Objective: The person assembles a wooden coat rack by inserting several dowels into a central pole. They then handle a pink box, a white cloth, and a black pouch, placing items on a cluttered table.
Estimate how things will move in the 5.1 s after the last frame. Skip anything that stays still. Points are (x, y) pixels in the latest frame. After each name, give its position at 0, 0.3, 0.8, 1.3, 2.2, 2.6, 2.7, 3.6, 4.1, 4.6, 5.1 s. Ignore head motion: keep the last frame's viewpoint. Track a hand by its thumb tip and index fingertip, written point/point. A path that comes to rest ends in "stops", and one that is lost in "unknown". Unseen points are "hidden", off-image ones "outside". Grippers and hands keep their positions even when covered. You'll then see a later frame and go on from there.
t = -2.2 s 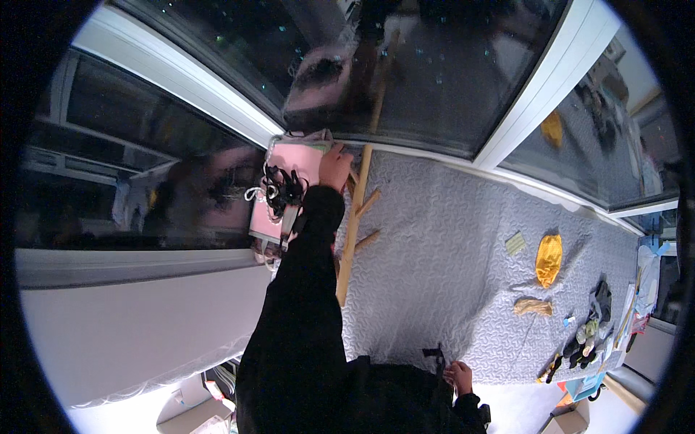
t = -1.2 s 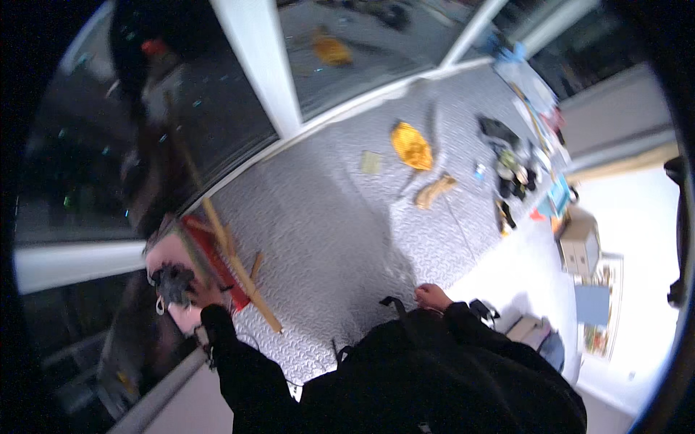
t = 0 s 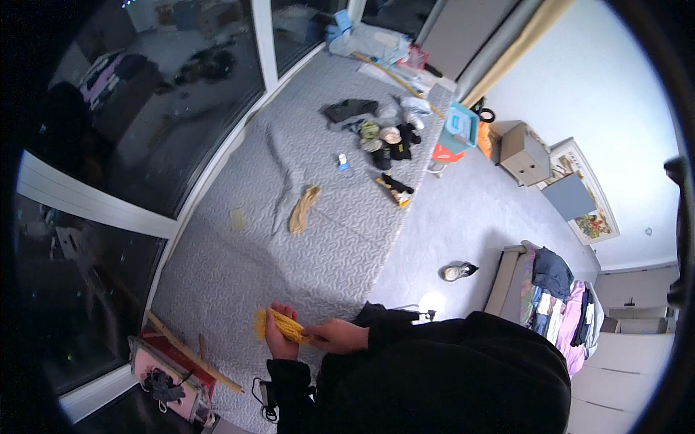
yellow knitted sock: (282, 327) (296, 300) (305, 280) (304, 273) stops
bunch of rolled socks: (388, 141) (388, 141) (388, 141) (388, 141) (386, 150) (394, 155) (395, 158) (357, 219) (321, 337) (317, 346) (238, 415)
black and yellow patterned sock: (395, 190) (395, 190) (395, 190) (366, 192) stops
left hand: (263, 314)/(273, 303) (299, 295)/(305, 272) (296, 282)/(287, 281) (376, 247)/(361, 242) (374, 149)/(347, 152) (383, 153)/(360, 162) (383, 157)/(366, 168) (361, 223)/(333, 237) (329, 340)/(306, 346) (322, 346)/(304, 353) (242, 421)/(238, 427)
right hand: (316, 339)/(311, 334) (360, 315)/(353, 305) (375, 241)/(375, 230) (376, 207)/(369, 193) (396, 141)/(405, 135) (403, 142)/(404, 152) (402, 143)/(398, 154) (358, 217)/(343, 210) (324, 334)/(311, 327) (312, 354)/(309, 348) (254, 413)/(240, 397)

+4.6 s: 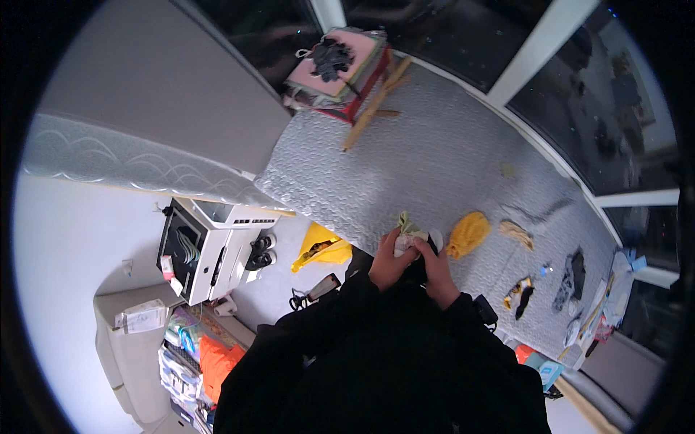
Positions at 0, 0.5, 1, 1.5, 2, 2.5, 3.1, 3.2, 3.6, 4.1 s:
bunch of rolled socks: (414, 244) (302, 137) (311, 133) stops
white cloth: (572, 331) (572, 331) (572, 331) (572, 331) (572, 332) (575, 330) (579, 317) (581, 317) (506, 269) (322, 157)
small light grey cloth: (572, 306) (572, 306) (572, 306) (572, 306) (572, 306) (572, 306) (573, 310) (577, 311) (470, 250) hidden
left hand: (410, 249)/(395, 227) (295, 142)/(280, 135) (303, 179)/(300, 173) (325, 241)/(326, 233) (349, 279)/(349, 274) (346, 278)/(344, 275) (365, 279)/(361, 274) (392, 282)/(388, 273) (467, 260)/(463, 254) (318, 167)/(316, 176)
right hand: (413, 240)/(412, 235) (314, 159)/(327, 144) (418, 263)/(420, 264) (498, 319)/(495, 321) (556, 331)/(562, 337) (570, 329)/(574, 329) (566, 315)/(572, 316) (571, 318)/(574, 315) (466, 295)/(483, 258) (465, 295)/(465, 292)

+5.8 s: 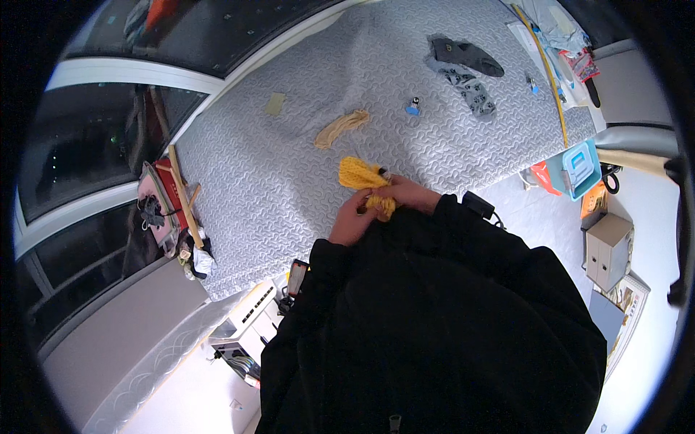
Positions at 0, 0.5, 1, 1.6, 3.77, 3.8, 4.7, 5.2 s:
yellow knitted sock: (364, 181) (417, 157) (412, 141) (505, 63) (353, 181) stops
black and yellow patterned sock: (384, 175) (434, 163) (426, 149) (515, 74) (367, 213) stops
tan sheer sock: (341, 128) (342, 129) (356, 127) (489, 80) hidden hidden hidden hidden
dark grey sock with yellow logo: (467, 55) (467, 55) (467, 55) (467, 55) (329, 217) (339, 210) (331, 215) (351, 222)
left hand: (379, 209)/(373, 189) (326, 153)/(320, 137) (362, 152)/(359, 149) (327, 189)/(329, 186) (303, 274)/(290, 243) (320, 282)/(306, 255) (302, 227)/(295, 213) (320, 219)/(319, 190)
right hand: (371, 185)/(365, 182) (419, 171)/(415, 176) (405, 154)/(401, 155) (495, 72)/(500, 71) (370, 220)/(369, 213) (366, 210)/(367, 204) (344, 251)/(314, 192) (338, 233)/(325, 215)

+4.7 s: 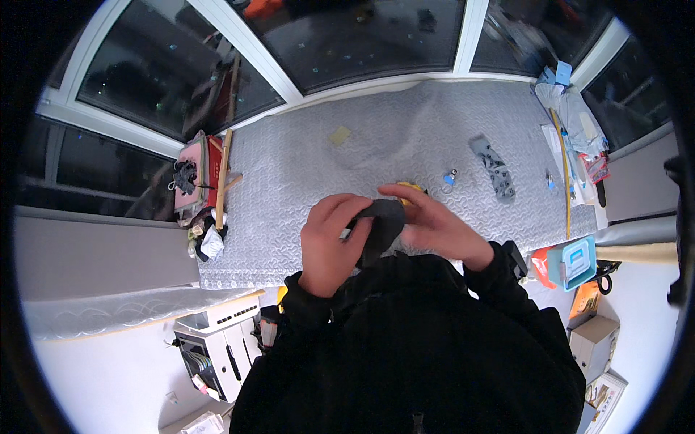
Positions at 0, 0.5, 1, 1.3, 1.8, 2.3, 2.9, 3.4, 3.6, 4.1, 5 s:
dark grey sock with yellow logo: (380, 222) (391, 236) (382, 236) (388, 242) (377, 230) (387, 221) (384, 251) (379, 228) (389, 212) (393, 216) (396, 253)
left hand: (362, 216)/(365, 200) (374, 220)/(377, 201) (350, 217)/(358, 207) (370, 224)/(379, 211) (356, 215)/(374, 208) (369, 233)/(369, 214) (376, 261)/(369, 235) (371, 228)/(381, 215) (368, 224)/(362, 210) (389, 240)/(389, 227) (375, 237)/(375, 221)
right hand: (398, 236)/(381, 193) (389, 230)/(380, 217) (392, 234)/(384, 213) (386, 233)/(379, 228) (390, 236)/(382, 216) (396, 219)/(389, 208) (394, 239)/(375, 241) (387, 236)/(386, 199) (397, 216)/(394, 195) (398, 215)/(394, 208) (407, 246)/(393, 246)

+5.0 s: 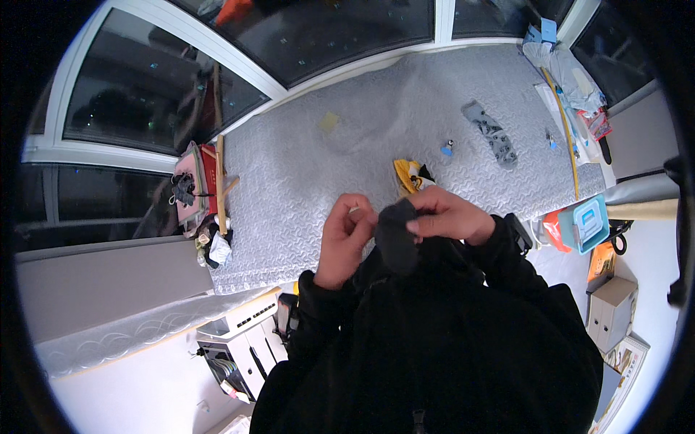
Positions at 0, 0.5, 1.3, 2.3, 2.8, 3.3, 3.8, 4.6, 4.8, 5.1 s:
yellow knitted sock: (405, 175) (405, 175) (405, 175) (405, 175) (405, 175) (405, 175) (405, 175) (404, 175) (406, 173) (428, 175)
black and yellow patterned sock: (424, 177) (424, 177) (424, 177) (424, 177) (424, 177) (424, 177) (424, 177) (420, 173) (421, 173) (427, 201)
tan sheer sock: hidden hidden hidden hidden hidden (394, 205) (394, 205) (404, 198) (407, 193) (434, 176)
dark grey sock with yellow logo: (396, 234) (397, 216) (388, 185) (387, 219) (376, 207) (328, 255) (207, 236) stops
left hand: (372, 220)/(369, 204) (367, 234)/(378, 222) (364, 203)/(361, 192) (361, 199)/(359, 181) (367, 221)/(354, 194) (329, 263)/(326, 253) (349, 269)/(349, 272) (342, 282)/(342, 282) (342, 281)/(342, 281) (342, 286)/(342, 288)
right hand: (404, 226)/(389, 228) (405, 207)/(390, 206) (406, 189)/(399, 164) (392, 206)/(377, 207) (386, 204)/(370, 197) (417, 188)/(410, 187) (427, 195)/(424, 201) (403, 207)/(405, 176) (411, 197)/(408, 181) (434, 180)/(430, 175)

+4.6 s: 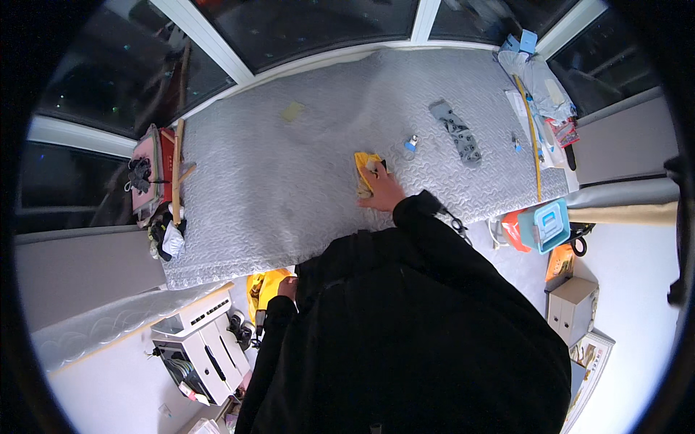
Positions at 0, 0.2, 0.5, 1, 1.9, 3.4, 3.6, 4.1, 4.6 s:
yellow knitted sock: (365, 168) (367, 167) (391, 169) (483, 180) (465, 185) stops
black and yellow patterned sock: (381, 167) (382, 168) (387, 196) (463, 206) hidden hidden hidden hidden hidden
tan sheer sock: (364, 191) (367, 186) (396, 171) (473, 187) (459, 201) hidden hidden hidden hidden
grey plastic mailer bag with red packets: (548, 93) (548, 93) (548, 93) (548, 93) (548, 93) (548, 93) (541, 94) (555, 90) (568, 95)
left hand: (296, 277)/(297, 278) (297, 277)/(296, 276) (297, 281)/(297, 284) (292, 273)/(290, 279) (288, 120)/(277, 109) (489, 190)/(482, 183) (491, 194)/(485, 191) (485, 177)/(478, 173) (494, 169)/(487, 157)
right hand: (362, 201)/(366, 170) (371, 191)/(369, 175) (396, 174)/(392, 170) (475, 188)/(481, 183) (454, 78)/(460, 68) (535, 102)/(538, 103) (549, 121)/(554, 127) (556, 98)/(555, 102) (583, 73)/(582, 73)

